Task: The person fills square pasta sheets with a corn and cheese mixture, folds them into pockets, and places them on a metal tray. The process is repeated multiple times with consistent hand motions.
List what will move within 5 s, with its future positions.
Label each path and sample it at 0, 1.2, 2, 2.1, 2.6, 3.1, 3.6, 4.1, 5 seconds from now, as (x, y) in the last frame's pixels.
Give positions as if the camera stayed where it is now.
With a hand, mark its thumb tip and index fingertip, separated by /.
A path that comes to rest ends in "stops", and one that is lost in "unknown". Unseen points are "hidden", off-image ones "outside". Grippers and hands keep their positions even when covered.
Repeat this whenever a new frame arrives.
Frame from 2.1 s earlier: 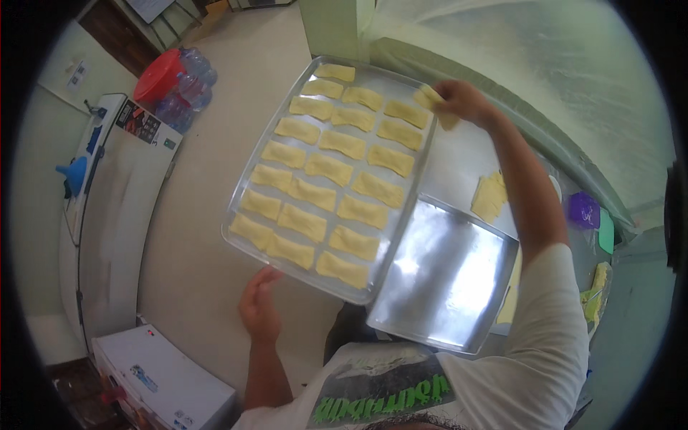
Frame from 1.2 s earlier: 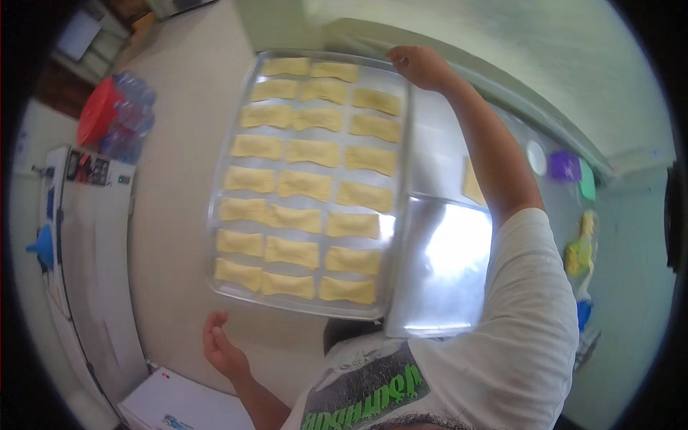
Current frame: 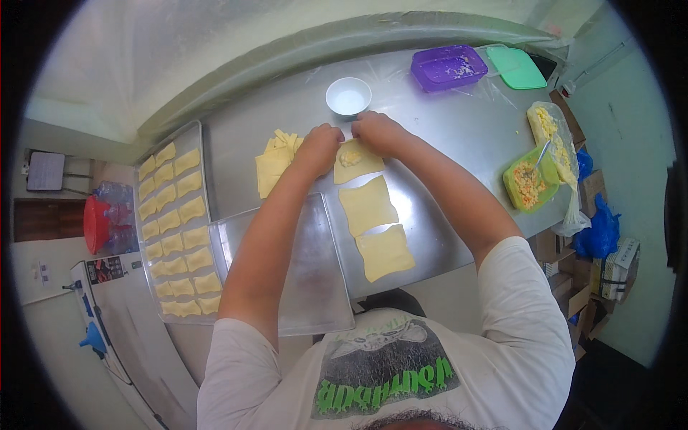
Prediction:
left hand: (336, 145)/(338, 142) (351, 196)/(352, 181) (363, 205)/(356, 176) (363, 205)/(356, 176) (365, 207)/(353, 179) (364, 207)/(351, 176) (360, 200)/(338, 161) (356, 198)/(333, 167) (348, 190)/(325, 163)
right hand: (364, 136)/(362, 137) (373, 191)/(367, 174) (371, 202)/(365, 174) (372, 203)/(366, 175) (372, 200)/(368, 173) (377, 195)/(372, 170) unknown

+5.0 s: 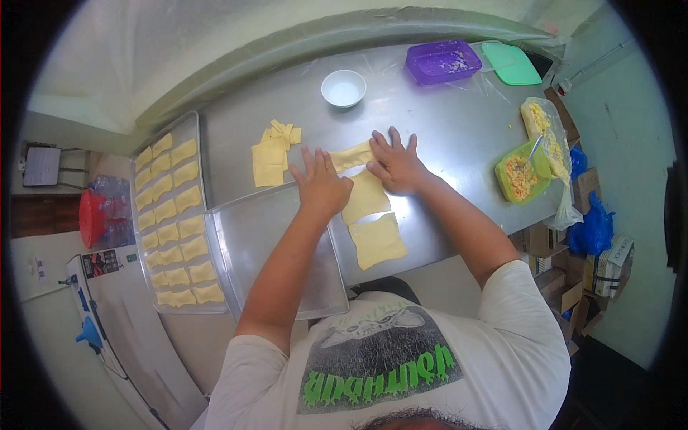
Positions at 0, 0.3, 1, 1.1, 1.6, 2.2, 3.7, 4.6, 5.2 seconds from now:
filled yellow dough pocket: (350, 157) (350, 157) (372, 152) (339, 161) (348, 157) (351, 158) (186, 125) stops
left hand: (342, 179)/(320, 153) (337, 179)/(316, 153) (298, 195)/(286, 167) (304, 188)/(299, 162) (334, 157)/(338, 149) (334, 165)/(339, 153) (177, 126)/(179, 122) (180, 131)/(180, 129) (191, 240)/(193, 235)
right hand: (369, 168)/(376, 138) (370, 171)/(376, 138) (334, 179)/(328, 153) (351, 160)/(340, 137) (363, 163)/(355, 147) (377, 161)/(370, 150) (198, 116)/(197, 112) (208, 121)/(207, 119) (441, 252)/(445, 240)

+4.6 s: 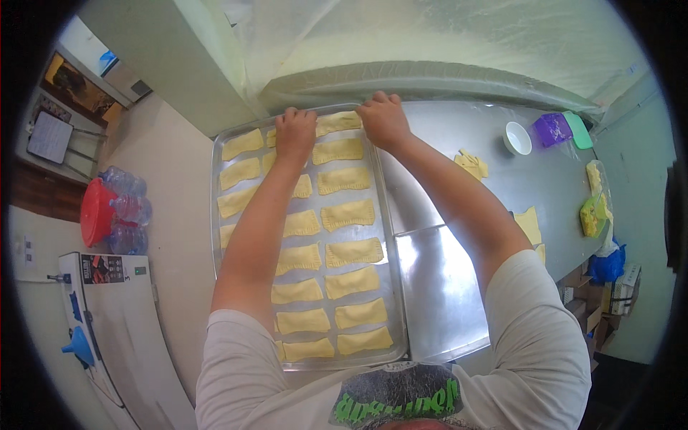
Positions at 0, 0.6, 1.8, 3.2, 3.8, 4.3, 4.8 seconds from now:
seamed yellow dough square: (453, 187) (453, 187) (453, 187) (451, 187) (542, 215) (539, 262) (552, 196)
yellow dough sheet: hidden hidden hidden hidden (536, 225) (520, 244) (545, 251)
left hand: (313, 123)/(312, 122) (398, 268)/(393, 261) (496, 337)/(490, 344) (449, 173)/(433, 171) (535, 200)/(535, 198) (516, 240)/(517, 234) (545, 240)/(542, 232)
right hand: (371, 122)/(364, 120) (561, 271)/(562, 261) (559, 278)/(555, 273) (577, 253)/(573, 248) (561, 227)/(552, 212) (557, 261)/(559, 255) (556, 193)/(554, 183)

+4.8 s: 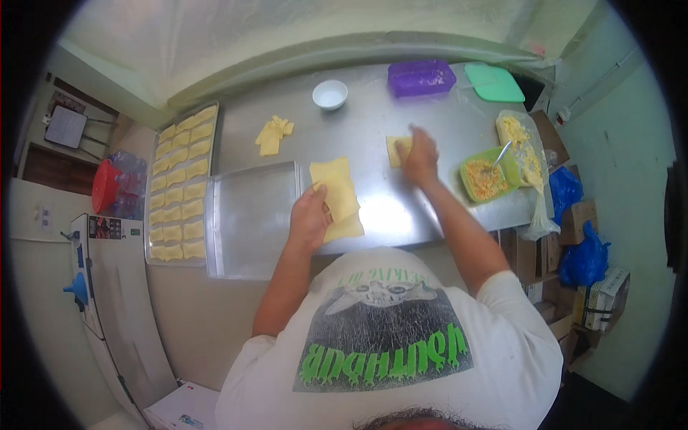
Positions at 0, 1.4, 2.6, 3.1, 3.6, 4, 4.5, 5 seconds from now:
yellow dough sheet: (338, 200) (363, 195) (366, 197) (378, 194) (378, 194) (386, 170) (375, 199) (376, 174)
left hand: (324, 185)/(335, 180) (335, 178)/(341, 186) (340, 140)/(365, 152) (369, 181)/(366, 196) (353, 175)/(356, 191) (388, 181)/(382, 175) (326, 156)/(374, 172) (362, 164)/(357, 172)
right hand: (395, 145)/(402, 136) (383, 167)/(381, 173) (376, 189)/(364, 181) (384, 180)/(386, 184) (396, 172)/(394, 180) (398, 189)/(402, 159) (387, 197)/(374, 185) (386, 162)/(390, 171)

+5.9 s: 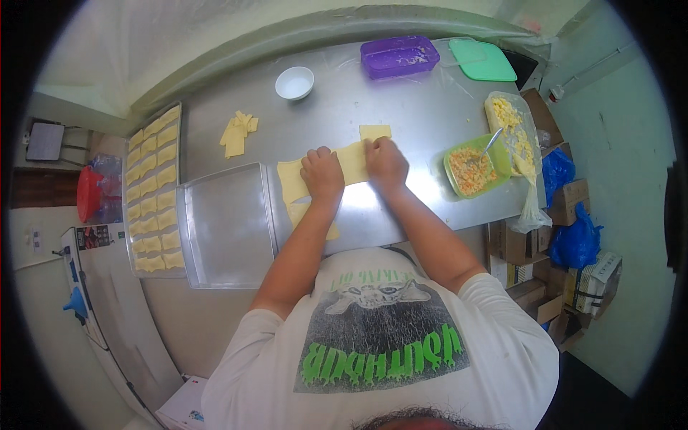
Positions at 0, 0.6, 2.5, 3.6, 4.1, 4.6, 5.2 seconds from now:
yellow dough sheet: (234, 142) (239, 135) (324, 209) (339, 201) (342, 209) (331, 239) (351, 206)
left hand: (332, 155)/(326, 153) (229, 135)/(228, 128) (308, 187)/(318, 182) (311, 187)/(320, 198) (338, 200)/(330, 198) (272, 156)/(322, 171) (333, 189)/(336, 201)
right hand: (371, 144)/(378, 143) (385, 147)/(384, 127) (325, 192)/(326, 194) (354, 176)/(356, 182) (367, 190)/(364, 184) (340, 229)/(326, 214) (364, 184)/(366, 190)

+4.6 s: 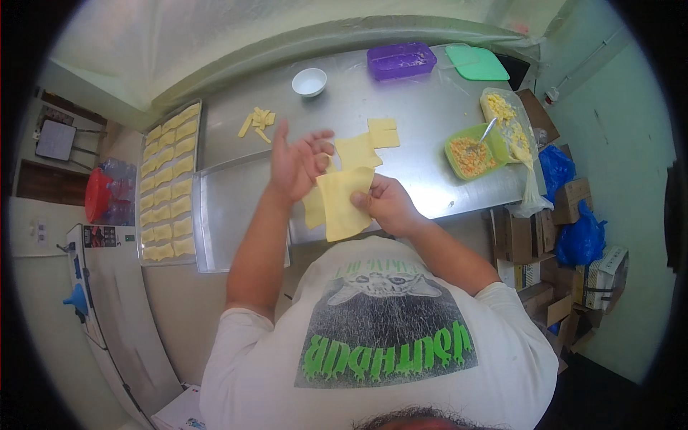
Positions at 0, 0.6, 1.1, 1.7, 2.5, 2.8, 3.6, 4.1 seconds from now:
yellow dough sheet: (345, 202) (362, 187) (367, 176) (361, 185) (369, 193) stops
left hand: (295, 129)/(338, 144) (345, 171)/(348, 185) (364, 174)/(359, 175) (330, 144)/(368, 155) (356, 178)/(349, 184) (355, 181)/(345, 179) (356, 191)/(351, 182) (338, 188)/(331, 179)
right hand: (354, 193)/(340, 183) (374, 167)/(376, 175) (389, 172)/(386, 164) (372, 176)/(359, 171) (379, 176)/(385, 181) (377, 177)/(383, 175) (394, 148)/(395, 128) (390, 134)/(389, 125)

